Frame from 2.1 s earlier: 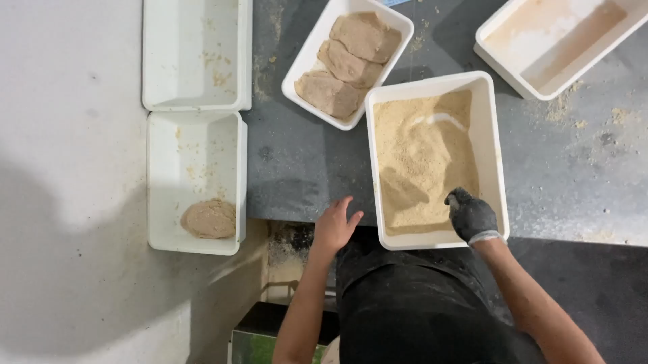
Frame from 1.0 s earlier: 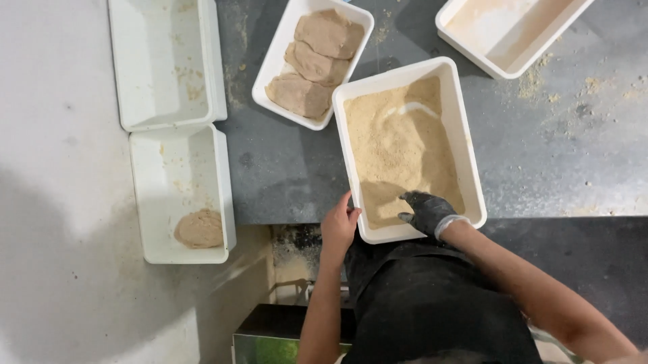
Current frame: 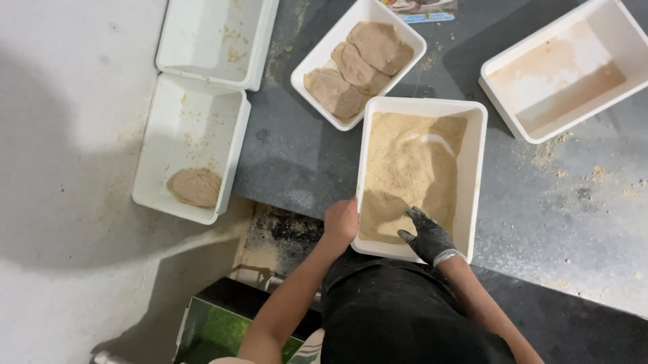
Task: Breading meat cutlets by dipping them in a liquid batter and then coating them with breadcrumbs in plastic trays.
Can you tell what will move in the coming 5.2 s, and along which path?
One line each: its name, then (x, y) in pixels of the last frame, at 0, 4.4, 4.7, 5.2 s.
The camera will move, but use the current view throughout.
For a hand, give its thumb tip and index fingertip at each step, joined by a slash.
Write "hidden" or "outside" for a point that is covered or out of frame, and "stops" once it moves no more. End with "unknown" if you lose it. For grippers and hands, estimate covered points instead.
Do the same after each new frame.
large white tray of breadcrumbs: (420, 179) (421, 163) stops
oval meat cutlet: (357, 68) (354, 66) (312, 98) (323, 151)
left hand: (358, 213)/(355, 207) (349, 48)/(350, 41) (302, 94)/(301, 87) (323, 154)/(330, 138)
right hand: (399, 231)/(407, 207) (395, 167)/(400, 149) (396, 164)/(402, 147) (395, 170)/(402, 150)

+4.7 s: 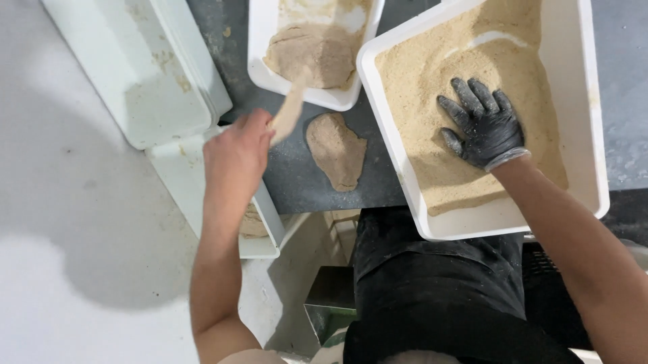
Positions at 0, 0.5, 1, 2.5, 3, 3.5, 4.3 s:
oval meat cutlet: (289, 109) (346, 152) stops
ragged meat cutlet: (312, 56) (312, 56) (312, 56) (312, 56) (313, 68) (313, 78) (303, 178)
left hand: (270, 133)/(262, 129) (340, 176)/(336, 149) (322, 57)/(326, 50) (304, 148)/(303, 132) unknown

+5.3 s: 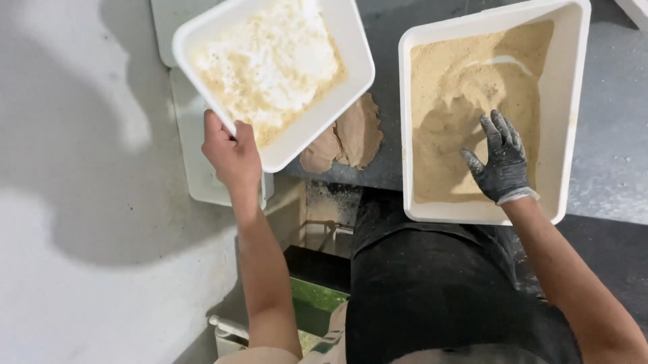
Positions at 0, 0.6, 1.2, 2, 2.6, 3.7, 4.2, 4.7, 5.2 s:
small white plastic tray: (273, 69) (463, 116) (468, 158) (581, 105) (475, 161) (425, 155) (450, 151) (441, 158) (536, 103)
left hand: (237, 124)/(234, 132) (434, 168)/(429, 177) (418, 195)/(403, 200) (408, 239)/(416, 183) (468, 183)/(423, 133) (485, 145)/(500, 106) (391, 225)/(424, 208) (403, 253)/(409, 241) (372, 195)/(341, 220)
right hand: (464, 152)/(483, 116) (520, 89)/(541, 13) (552, 126)/(533, 100) (575, 150)/(593, 134) (526, 182)/(537, 172) (498, 191)/(500, 178) (509, 186)/(516, 181) (513, 190)/(516, 189) (642, 121)/outside

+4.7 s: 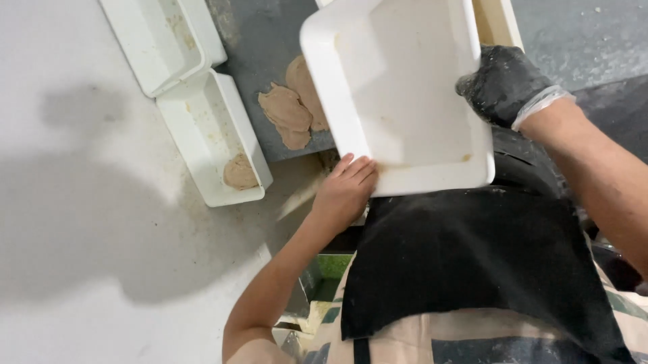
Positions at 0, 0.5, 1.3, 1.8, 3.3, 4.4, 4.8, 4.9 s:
large white tray of breadcrumbs: (494, 25) (494, 25) (494, 25) (494, 25) (494, 25) (420, 30) stops
small white plastic tray: (398, 86) outside outside (300, 35) stops
oval meat cutlet: (322, 94) (322, 94) (322, 94) (320, 89) (310, 105) (334, 99) (330, 105) (327, 108)
left hand: (375, 184)/(378, 171) (314, 132)/(291, 162) (308, 167)/(295, 157) (312, 119)/(308, 113) (289, 133)/(295, 143) (315, 85)/(302, 75) (315, 88)/(306, 88) (309, 95)/(305, 96)
right hand: (463, 85)/(471, 85) outside outside outside (465, 91)/(454, 91) (472, 85)/(461, 81) stops

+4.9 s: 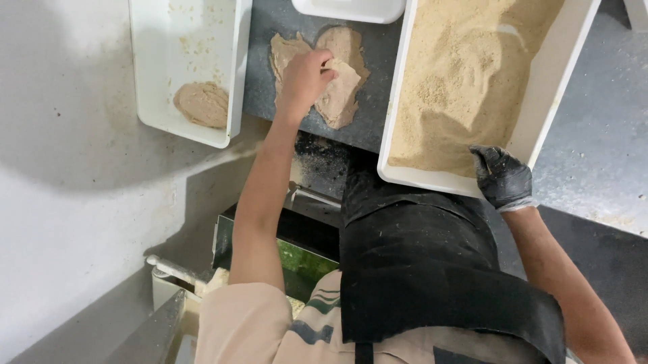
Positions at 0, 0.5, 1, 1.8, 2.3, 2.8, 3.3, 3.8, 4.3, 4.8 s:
large white tray of breadcrumbs: (479, 86) (464, 80) (453, 128) (453, 128) (453, 128) (453, 128) (452, 109) (443, 109) (323, 183) (301, 195)
oval meat cutlet: (338, 91) (262, 152) (285, 306) (285, 275) (285, 261) (270, 293) (270, 292) (258, 299) (248, 296) (219, 276)
left hand: (336, 72)/(331, 70) (246, 164)/(242, 166) (277, 299)/(274, 309) (295, 242)/(295, 240) (282, 270)/(281, 267) (262, 299)/(266, 298) (258, 304)/(261, 302) (248, 309)/(252, 312) (234, 305)/(236, 304) (235, 306)/(230, 296)
right hand: (478, 153)/(473, 145) (472, 161)/(465, 158) (470, 166)/(461, 166) (480, 153)/(475, 153) (492, 130)/(482, 129) (556, 89)/(558, 89) (539, 111)/(557, 115) (562, 98)/(569, 107) (383, 161)/(377, 158) (347, 173)/(340, 167)

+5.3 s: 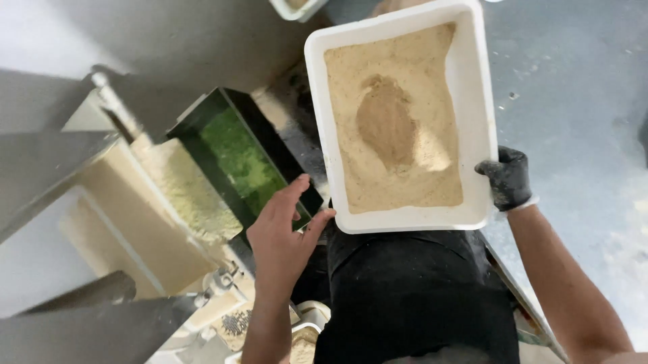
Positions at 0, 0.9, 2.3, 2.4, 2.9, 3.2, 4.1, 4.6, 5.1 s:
large white tray of breadcrumbs: (401, 119) (559, 137) stops
left hand: (334, 212)/(306, 180) outside (503, 123)/(493, 109) (499, 124)/(490, 108) (510, 121)/(490, 112) (501, 122)/(490, 111) (519, 116)/(487, 116) (516, 122)/(492, 116) (516, 121)/(489, 115)
right hand: (477, 171)/(479, 160) (513, 205)/(508, 193) (518, 123)/(531, 109) (514, 113)/(537, 93) (529, 95)/(560, 77) (522, 116)/(544, 94) (613, 82)/(594, 88) (526, 96)/(551, 76) (527, 124)/(558, 100)

